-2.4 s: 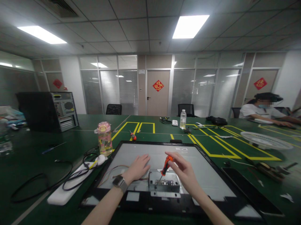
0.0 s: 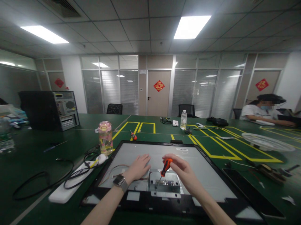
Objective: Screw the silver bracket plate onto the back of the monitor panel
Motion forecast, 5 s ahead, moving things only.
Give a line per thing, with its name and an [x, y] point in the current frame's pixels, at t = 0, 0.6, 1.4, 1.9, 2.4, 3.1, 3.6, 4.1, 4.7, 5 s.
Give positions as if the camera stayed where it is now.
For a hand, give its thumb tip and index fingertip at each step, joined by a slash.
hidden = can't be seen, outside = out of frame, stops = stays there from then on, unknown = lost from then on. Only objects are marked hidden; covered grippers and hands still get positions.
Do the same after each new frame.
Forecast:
right hand: [171, 162]/[165, 159] [173, 162]/[168, 160] [171, 162]/[166, 158] [172, 162]/[168, 160] [172, 161]/[167, 156] [172, 160]/[166, 152] [172, 161]/[165, 154] [170, 161]/[165, 156] [172, 160]/[166, 152] [171, 161]/[166, 156]

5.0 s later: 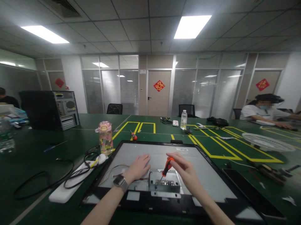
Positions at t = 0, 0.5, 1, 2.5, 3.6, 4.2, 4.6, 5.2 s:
right hand: [171, 161]/[166, 156] [171, 161]/[166, 154] [172, 160]/[166, 152] [171, 163]/[167, 163] [171, 161]/[165, 155] [171, 162]/[166, 155] [171, 161]/[166, 157] [172, 161]/[167, 157]

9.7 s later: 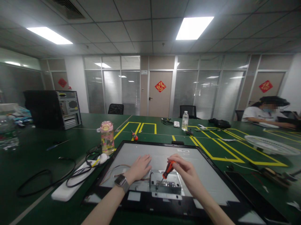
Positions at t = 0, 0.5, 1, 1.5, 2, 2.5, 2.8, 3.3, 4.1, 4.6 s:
right hand: [173, 163]/[168, 161] [173, 163]/[167, 157] [173, 162]/[167, 156] [173, 163]/[167, 152] [173, 163]/[167, 154] [171, 165]/[166, 156] [171, 164]/[166, 154] stops

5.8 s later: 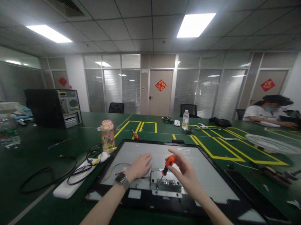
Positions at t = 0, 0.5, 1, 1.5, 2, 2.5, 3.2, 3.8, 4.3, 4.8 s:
orange and black screwdriver: [166, 169] [166, 169] [166, 168] [166, 169] [178, 165] stops
right hand: [169, 165]/[168, 151] [171, 164]/[167, 153] [171, 163]/[167, 152] [169, 165]/[167, 156] [177, 160]/[178, 149] [176, 159]/[177, 152] [178, 159]/[176, 156] [180, 156]/[177, 157] [182, 154]/[175, 154] [181, 155]/[175, 154]

